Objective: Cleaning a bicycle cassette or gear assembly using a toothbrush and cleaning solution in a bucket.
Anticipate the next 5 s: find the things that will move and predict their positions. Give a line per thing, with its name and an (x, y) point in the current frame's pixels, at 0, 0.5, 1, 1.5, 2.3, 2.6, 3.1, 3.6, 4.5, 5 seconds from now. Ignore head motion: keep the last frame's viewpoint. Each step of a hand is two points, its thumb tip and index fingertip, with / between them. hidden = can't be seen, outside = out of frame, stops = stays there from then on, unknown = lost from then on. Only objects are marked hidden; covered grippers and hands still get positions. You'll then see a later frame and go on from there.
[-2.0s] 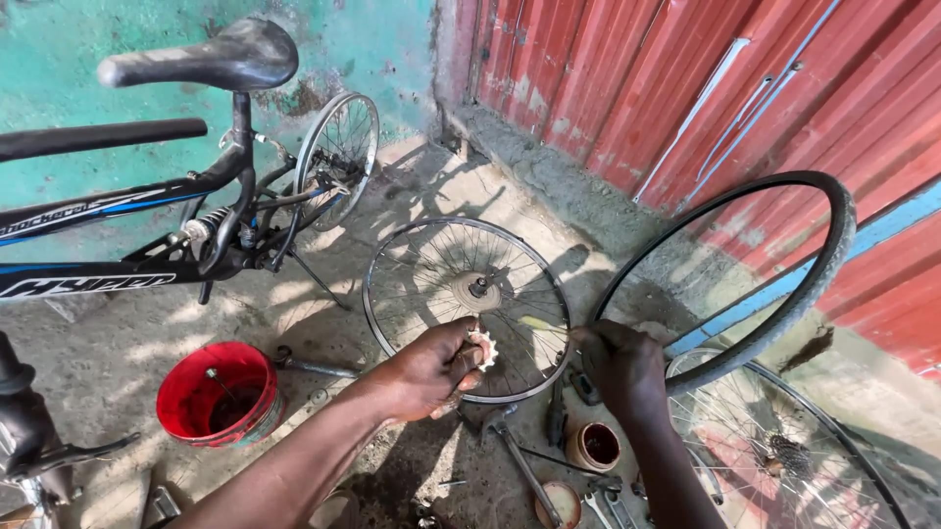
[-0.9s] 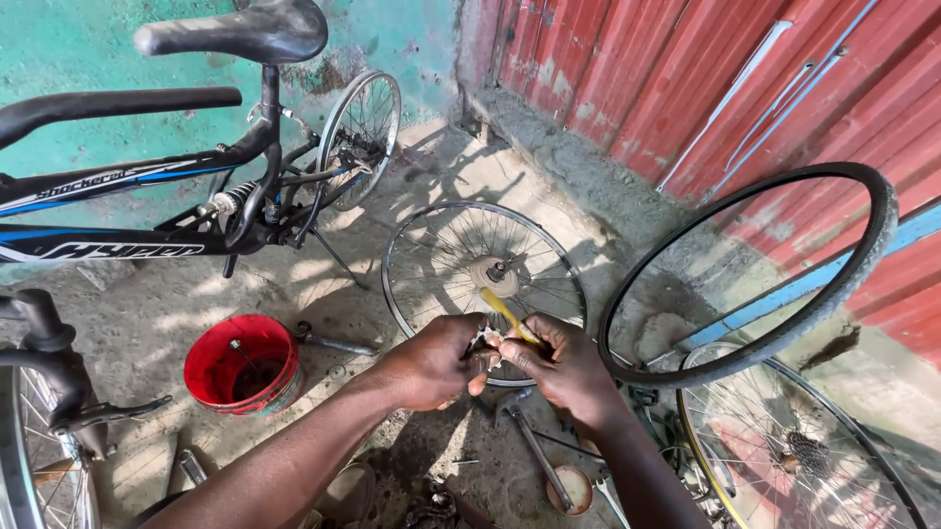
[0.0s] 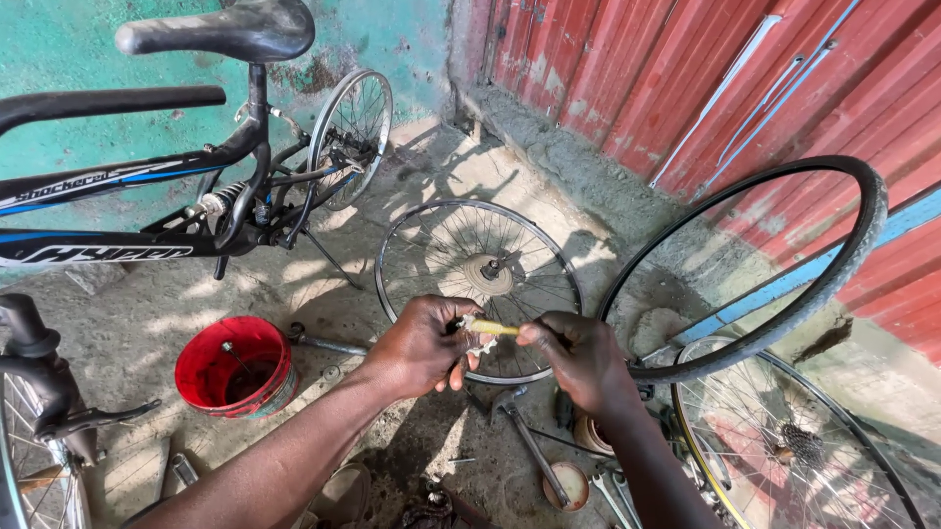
small metal sprocket: (478, 335) (472, 331) (464, 326) (470, 315) (455, 297) (459, 308) (465, 315) (452, 319) (478, 323) (419, 285)
yellow toothbrush: (507, 331) (530, 320) (521, 313) (512, 311) (503, 317) (504, 318) (495, 319) (510, 319) (516, 291) (515, 319)
left hand: (487, 335)/(490, 348) (479, 327)/(486, 333) (467, 324)/(472, 330) (469, 317)/(473, 324) (456, 304)/(455, 278) (450, 315)/(463, 297) (458, 314)/(464, 298) (459, 317)/(465, 320) (473, 320)/(483, 338) (412, 265)/(434, 273)
right hand: (528, 324)/(524, 350) (546, 313)/(553, 341) (541, 310)/(538, 326) (534, 294)/(523, 323) (524, 337)/(521, 363) (522, 340)/(523, 358) (525, 335)/(515, 325) (526, 325)/(524, 343) (496, 331)/(488, 334) (541, 345)/(530, 343)

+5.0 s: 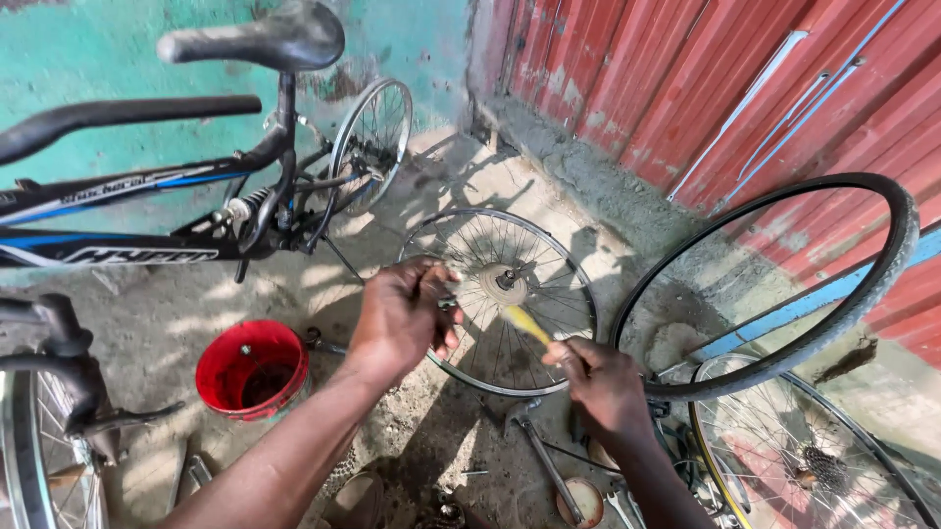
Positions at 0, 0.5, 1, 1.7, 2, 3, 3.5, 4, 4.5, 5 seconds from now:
small metal sprocket: (447, 294) (459, 301) (481, 313) (468, 312) (472, 312) (456, 292) (483, 307) (496, 313) (491, 326) (466, 311)
yellow toothbrush: (537, 331) (552, 309) (510, 325) (500, 321) (504, 325) (498, 341) (528, 283) (537, 282) (506, 317) (504, 325)
left hand: (441, 274)/(461, 282) (449, 307)/(461, 294) (457, 345)/(468, 335) (463, 295)/(470, 313) (462, 320)/(471, 329) (454, 288)/(473, 294) (479, 290)/(484, 322) (498, 304)/(507, 331) (485, 342)/(491, 342) (468, 325)/(469, 291)
right hand: (562, 358)/(550, 356) (577, 331)/(555, 346) (539, 347)/(526, 356) (530, 348)/(518, 354) (528, 346)/(519, 363) (526, 362)/(517, 363) (514, 323)/(503, 324) (513, 315)/(511, 334) (535, 334)/(518, 337) (539, 349)/(516, 352)

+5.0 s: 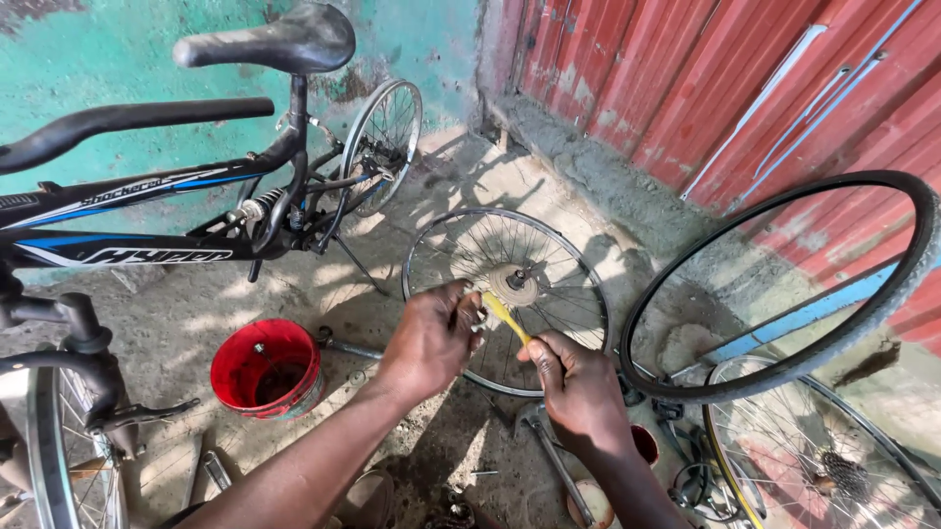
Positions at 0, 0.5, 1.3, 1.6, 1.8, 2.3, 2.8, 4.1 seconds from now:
small metal sprocket: (475, 312) (491, 309) (497, 314) (514, 312) (520, 312) (528, 336) (469, 307) (457, 294)
yellow toothbrush: (513, 325) (516, 310) (536, 283) (554, 277) (562, 276) (544, 296) (532, 304) (502, 315)
left hand: (477, 325)/(478, 291) (490, 322)/(493, 302) (497, 303)/(492, 329) (483, 286)/(500, 289) (485, 277)/(526, 296) (519, 329)/(522, 327) (473, 302)/(479, 306) (454, 296)/(474, 302)
right hand: (549, 350)/(526, 353) (544, 337)/(525, 342) (533, 331)/(519, 327) (532, 321)/(543, 348) (541, 318)/(544, 343) (540, 319)/(553, 336) (565, 323)/(542, 329) (524, 339)/(516, 353)

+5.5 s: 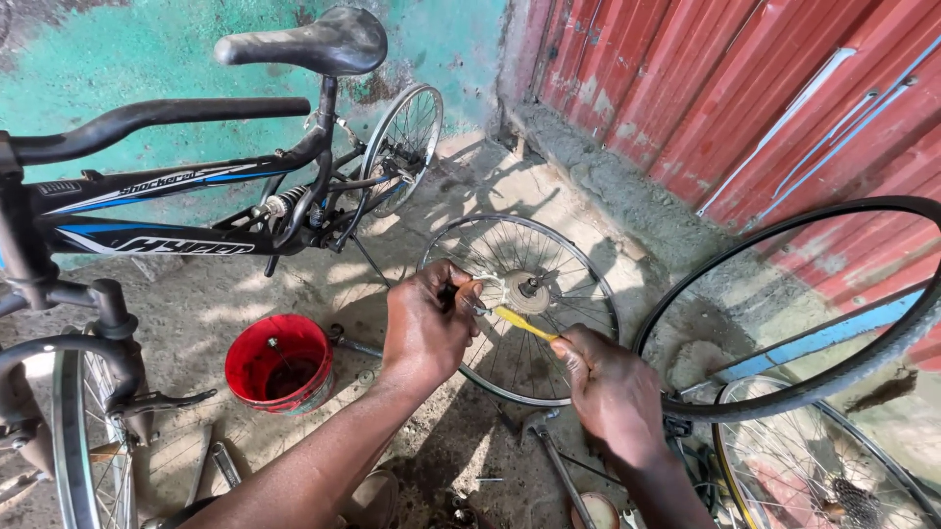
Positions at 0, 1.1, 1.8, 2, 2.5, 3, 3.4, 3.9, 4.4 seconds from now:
small metal sprocket: (487, 294) (497, 309) (468, 282) (470, 303) (480, 286) (519, 332) (520, 316) (478, 283) (485, 297)
yellow toothbrush: (534, 329) (549, 332) (541, 331) (519, 323) (528, 313) (557, 294) (569, 291) (517, 318) (516, 293)
left hand: (478, 290)/(473, 294) (482, 300)/(479, 313) (464, 279)/(454, 281) (467, 296)/(473, 296) (487, 282)/(494, 285) (526, 337)/(540, 337) (527, 307)/(525, 331) (482, 265)/(486, 271) (487, 305)/(500, 292)
right hand: (571, 346)/(557, 349) (580, 329)/(573, 341) (566, 362)/(554, 360) (542, 346)/(531, 354) (552, 338)/(528, 360) (540, 327)/(536, 332) (536, 328)/(531, 338) (543, 385)/(532, 323) (538, 357)/(526, 310)

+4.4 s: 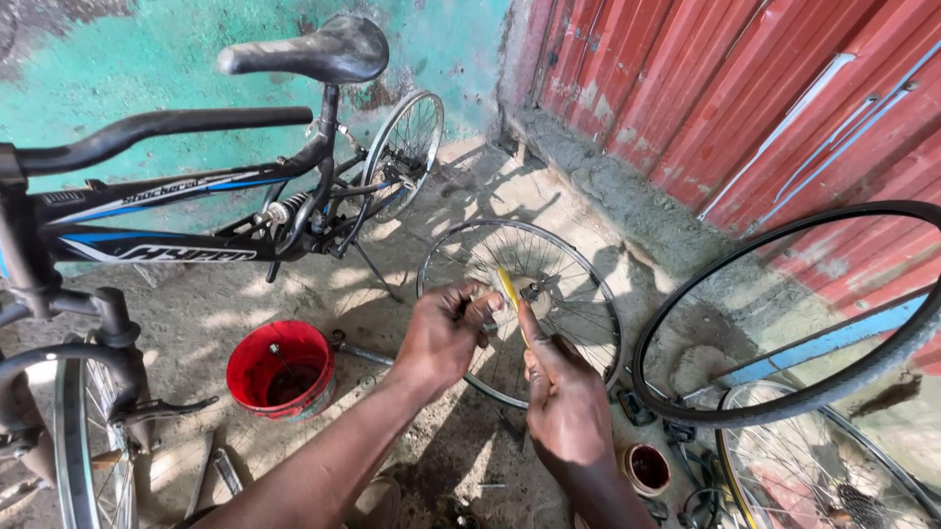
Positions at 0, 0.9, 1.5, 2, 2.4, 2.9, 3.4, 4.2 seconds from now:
small metal sprocket: (485, 304) (454, 278) (274, 372) (266, 399) (338, 375) (356, 407) (324, 373) (520, 318)
yellow toothbrush: (516, 300) (539, 298) (363, 394) (281, 391) stops
green-handled screwdriver: (509, 431) (509, 431) (509, 431) (509, 431) (509, 431) hidden hidden (641, 412)
left hand: (488, 312)/(500, 299) (461, 259)/(470, 274) (265, 362)/(275, 368) (266, 391)/(273, 393) (341, 368)/(347, 375) (361, 400)/(369, 405) (335, 369)/(344, 372) (542, 313)/(547, 308)
right hand: (539, 364)/(526, 317) (545, 348)/(546, 327) (387, 405)/(370, 394) (421, 368)/(418, 362) (598, 422)/(589, 430) (497, 440)/(503, 431) outside (635, 419)/(621, 376)

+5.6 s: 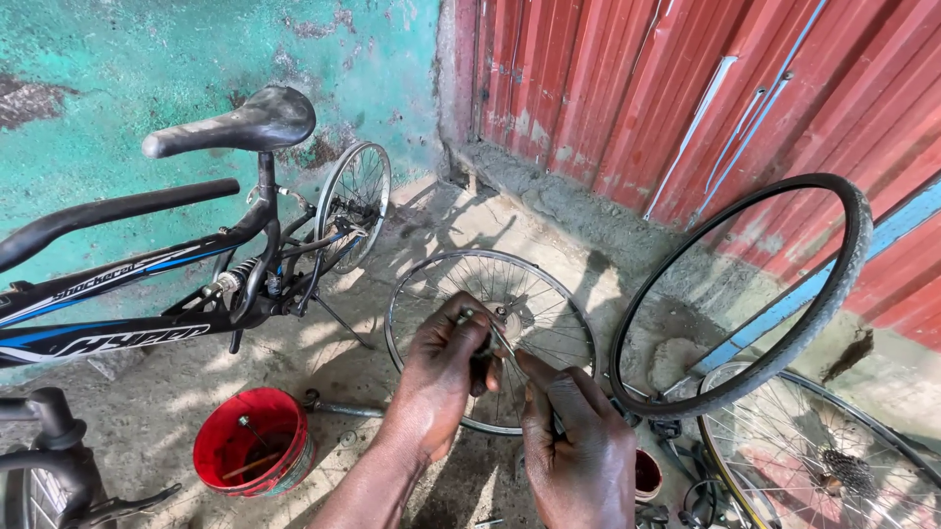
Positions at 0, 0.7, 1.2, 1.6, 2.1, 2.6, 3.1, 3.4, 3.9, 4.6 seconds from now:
small metal sprocket: (478, 332) (481, 332) (481, 332) (477, 333) (473, 331) (475, 331) (489, 329) (487, 333) (505, 340) (512, 339)
green-handled screwdriver: (535, 388) (555, 398) (556, 397) (550, 396) (553, 399) (551, 401) (565, 387) (572, 388) (597, 367) (602, 370)
left hand: (485, 317)/(487, 341) (475, 311)/(496, 326) (485, 314)/(497, 339) (478, 310)/(495, 331) (480, 311)/(492, 332) (479, 314)/(489, 334) (509, 328)/(523, 310) (511, 331)/(526, 327) (520, 333)/(546, 326) (519, 333)/(544, 322)
right hand: (538, 389)/(521, 357) (537, 385)/(529, 360) (555, 388)/(532, 363) (553, 390)/(529, 362) (547, 396)/(529, 365) (548, 395)/(527, 370) (561, 380)/(542, 358) (562, 380)/(545, 357) (589, 367)/(565, 344) (584, 356)/(570, 350)

